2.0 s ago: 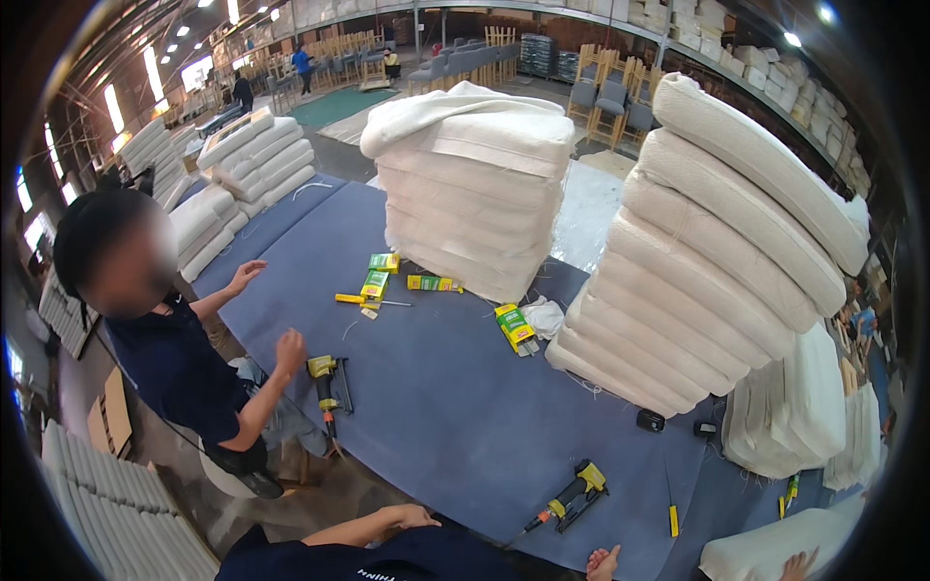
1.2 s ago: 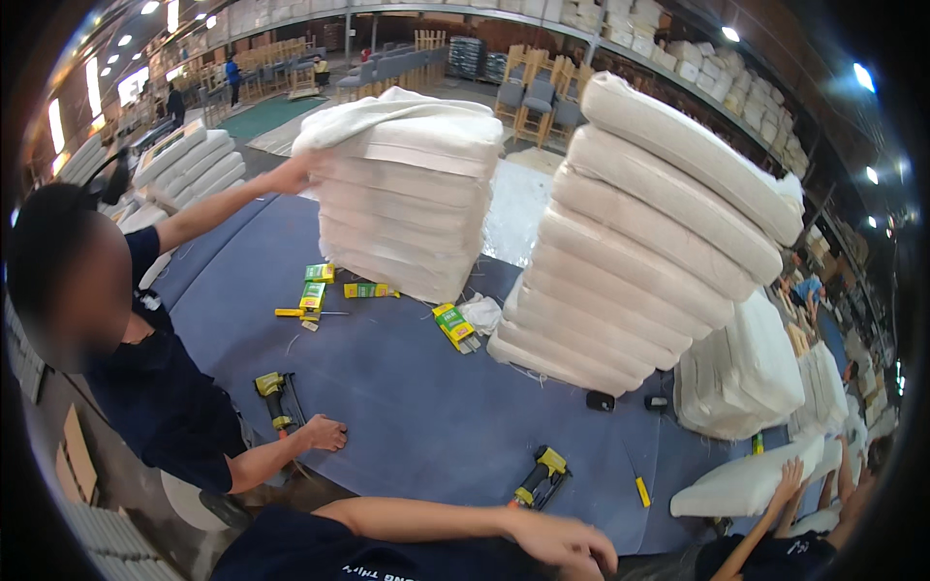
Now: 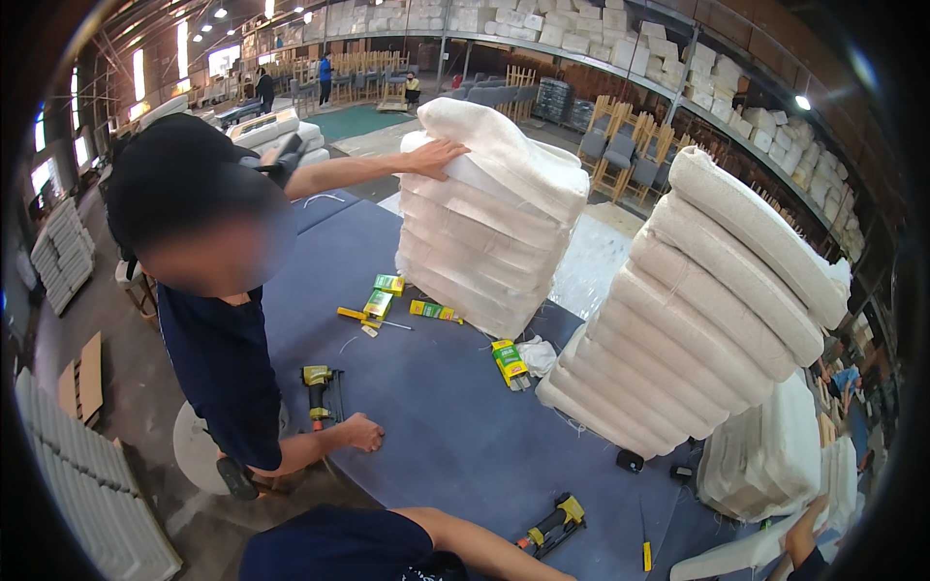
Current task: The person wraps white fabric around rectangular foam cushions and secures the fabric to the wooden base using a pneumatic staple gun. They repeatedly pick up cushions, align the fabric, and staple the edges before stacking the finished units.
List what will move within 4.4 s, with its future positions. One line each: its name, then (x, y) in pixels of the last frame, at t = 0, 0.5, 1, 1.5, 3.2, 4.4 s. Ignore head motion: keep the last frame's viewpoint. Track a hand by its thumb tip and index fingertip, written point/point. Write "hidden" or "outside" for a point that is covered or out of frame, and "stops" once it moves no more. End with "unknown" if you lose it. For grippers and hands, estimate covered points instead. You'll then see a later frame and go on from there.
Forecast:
seat cushion with loose white fabric cover: (503, 153) (503, 153) (503, 153) (503, 153) (503, 153) (436, 445)
white seat cushion with webbed wooden base: (491, 192) (491, 192) (491, 192) (491, 192) hidden (303, 299)
left hand: outside outside outside (588, 317)/(599, 291) unknown
right hand: (599, 540)/(577, 547) (608, 535)/(587, 543) (598, 554)/(576, 557) outside (606, 448)/(600, 441) (593, 546)/(599, 542)

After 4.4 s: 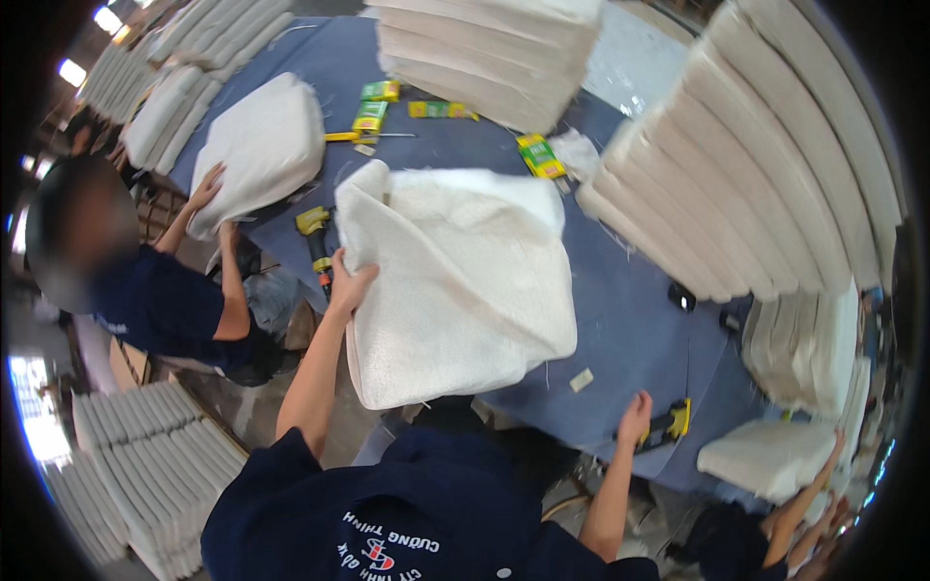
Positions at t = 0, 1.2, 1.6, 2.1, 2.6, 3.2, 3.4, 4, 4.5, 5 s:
seat cushion with loose white fabric cover: (455, 280) (528, 282) (540, 303) (536, 305) (538, 301) (530, 325) (527, 336) (522, 333) (534, 340) (520, 344)
left hand: (381, 268)/(349, 250) (392, 250)/(396, 248) (404, 329)/(419, 322) (399, 362)/(414, 358) (399, 344)/(412, 348) (464, 264)/(464, 264) (513, 260)/(506, 254) (499, 237)/(499, 255) (492, 205)/(489, 218) (454, 253)/(452, 270)
right hand: (634, 400)/(640, 394) (586, 404)/(582, 398) (613, 407)/(611, 403) (622, 418)/(613, 413) (617, 407)/(617, 397) (592, 328)/(596, 321) (550, 251)/(551, 246) (538, 248)/(543, 246) (512, 207)/(526, 216) (507, 204)/(509, 215)

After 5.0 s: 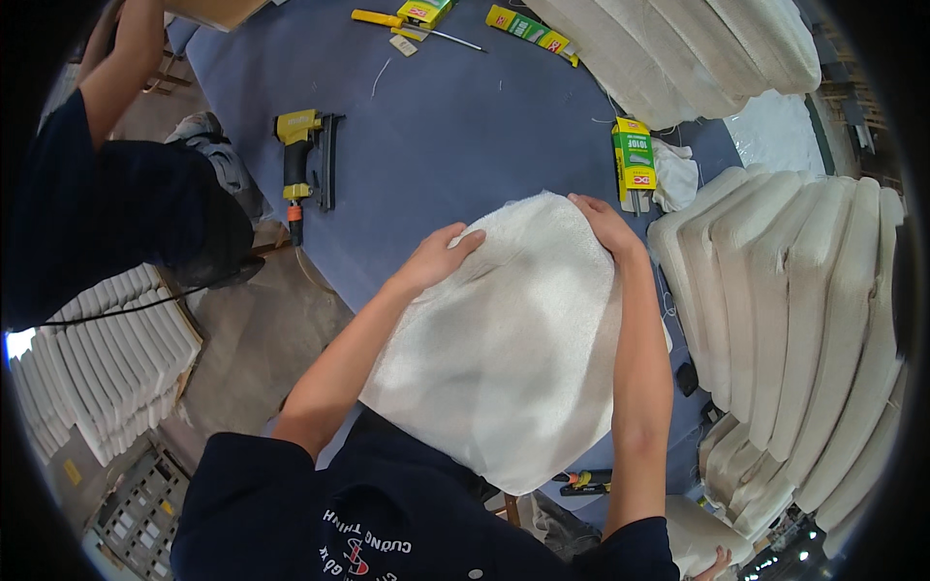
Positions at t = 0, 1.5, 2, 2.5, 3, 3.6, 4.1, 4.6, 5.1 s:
seat cushion with loose white fabric cover: (506, 341) (584, 408) (587, 441) (565, 395) (537, 342) (536, 362) (515, 383) (509, 382) (510, 373)
left hand: (476, 232)/(465, 248) (548, 168)/(569, 202) (598, 238)/(578, 237) (604, 185)/(612, 175) (377, 330)/(389, 296) (390, 311)/(386, 282) (455, 405)/(488, 393) (447, 435)/(483, 450) (440, 442)/(475, 456)
right hand: (569, 196)/(562, 205) (724, 426)/(692, 409) (697, 424)/(681, 435) (697, 385)/(690, 370) (534, 457)/(544, 455) (539, 451)/(528, 439) (485, 427)/(470, 413) (486, 423)/(469, 404) (489, 410)/(482, 390)

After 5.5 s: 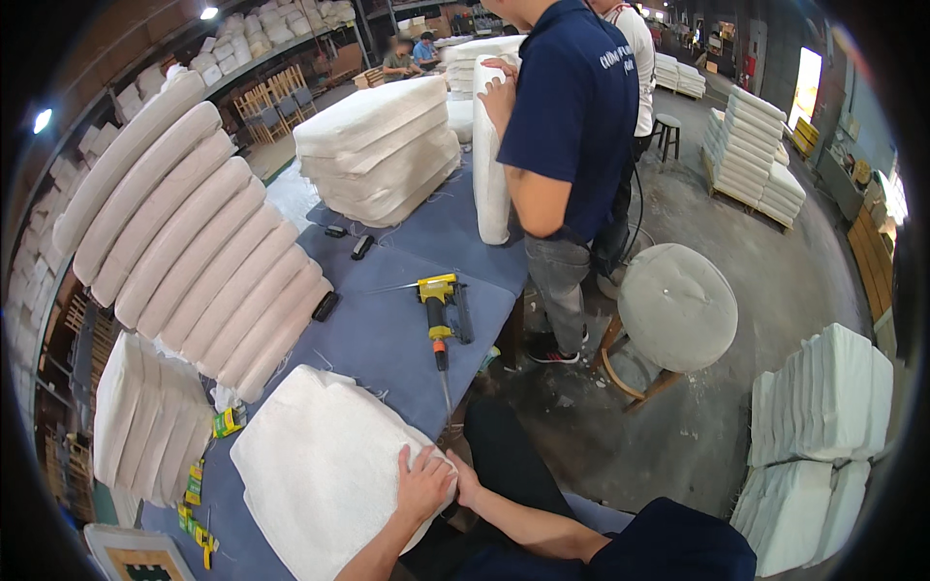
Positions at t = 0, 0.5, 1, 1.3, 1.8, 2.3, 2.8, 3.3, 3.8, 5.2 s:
seat cushion with loose white fabric cover: (334, 468) (329, 469) (341, 466) (342, 461) (342, 477) (335, 446) (345, 463) (328, 472) (335, 459) (332, 459)
left hand: (452, 479)/(448, 469) (460, 474)/(454, 469) (329, 554)/(307, 545) outside/(310, 579) outside/(360, 577) (320, 563)/(323, 546) (313, 570)/(320, 559) (306, 539)/(275, 533) (263, 454)/(239, 453) (276, 541)/(260, 532)
right hand: (449, 449)/(434, 458) (447, 447)/(435, 451) (445, 454)/(435, 462) (447, 451)/(440, 454) (400, 496)/(381, 483) outside outside (392, 418)/(389, 390) (358, 398)/(360, 363) (437, 444)/(439, 431)

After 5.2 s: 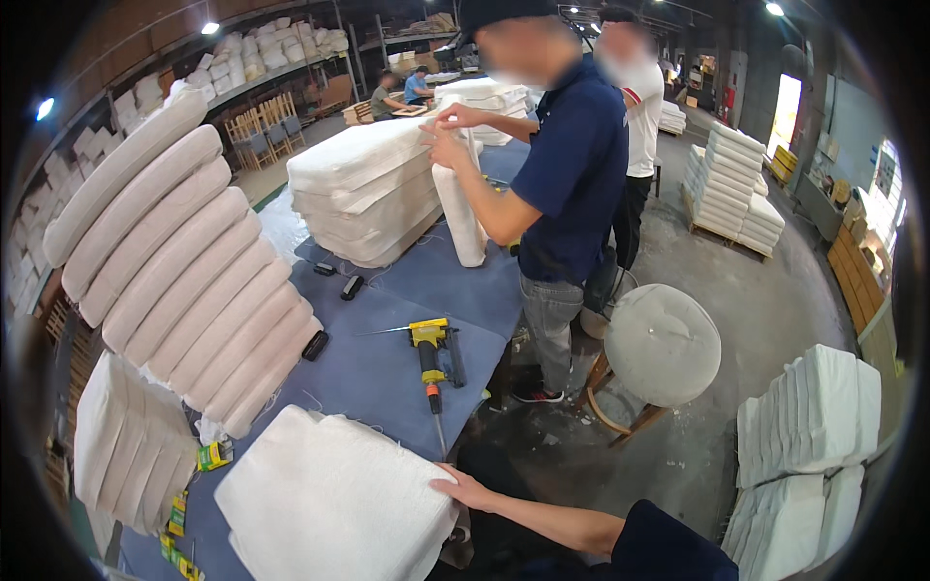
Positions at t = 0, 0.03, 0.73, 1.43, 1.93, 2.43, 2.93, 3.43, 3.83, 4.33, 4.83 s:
seat cushion with loose white fabric cover: (334, 501) (330, 502) (294, 442) (322, 440) (305, 433) (322, 458) (230, 470) (219, 457) (200, 414) (188, 415) (162, 411)
left hand: outside/(269, 576) outside/(263, 575) (161, 414)/(176, 394) (267, 489)/(218, 412) (265, 498)/(214, 431) (268, 510)/(203, 438) (160, 475)/(123, 466) (171, 497)/(148, 464) (225, 528)/(229, 490) (211, 490)/(208, 482) (167, 473)/(169, 477)
right hand: (433, 480)/(431, 468) (432, 476)/(429, 468) (394, 501)/(405, 427) (629, 112)/(626, 95) (560, 50)/(580, 61) (572, 260)/(566, 231) (409, 474)/(390, 468) (387, 431)/(367, 402) (500, 306)/(503, 247) (216, 425)/(210, 404) outside

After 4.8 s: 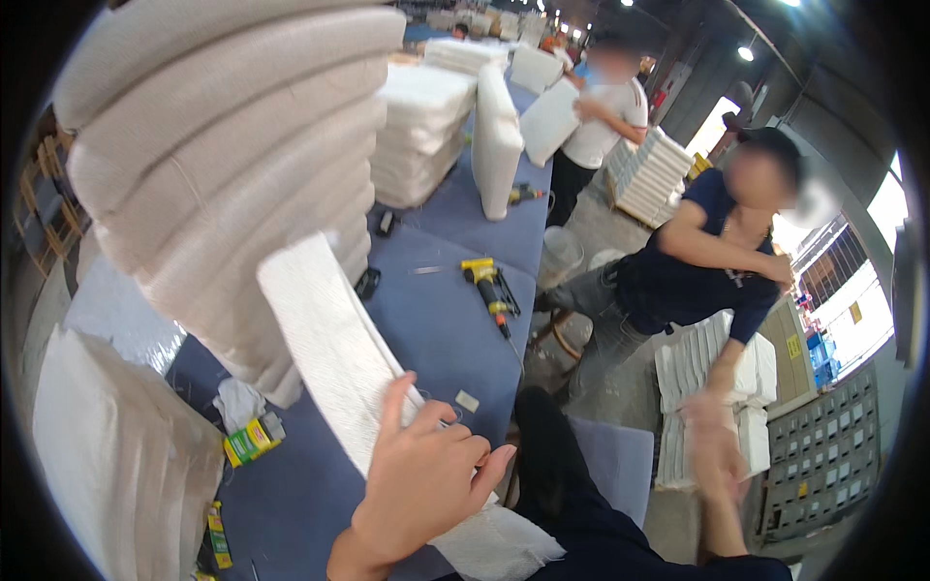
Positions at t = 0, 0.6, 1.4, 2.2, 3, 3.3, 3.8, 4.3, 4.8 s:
seat cushion with loose white fabric cover: (371, 399) (389, 425) (445, 475) (405, 490) (371, 471) (362, 467) (344, 491) (358, 511) (349, 507)
yellow pneumatic staple gun: (490, 288) (490, 288) (490, 288) (490, 288) (490, 288) (490, 288) (493, 287) (487, 454) (486, 491)
left hand: (501, 453)/(472, 468) (466, 530)/(376, 488) (493, 505)/(474, 482) (459, 527)/(447, 503) (433, 565)/(361, 580) (414, 569)/(346, 575) (377, 541)/(306, 528) (406, 529)/(333, 525) (415, 537)/(342, 526)
right hand: (665, 407)/(664, 403) (467, 482)/(486, 479) (497, 480)/(506, 479) (465, 519)/(472, 504) (454, 548)/(459, 535) (417, 452)/(408, 449) (479, 293)/(490, 276) (497, 464)/(461, 469) (480, 508)/(466, 512)

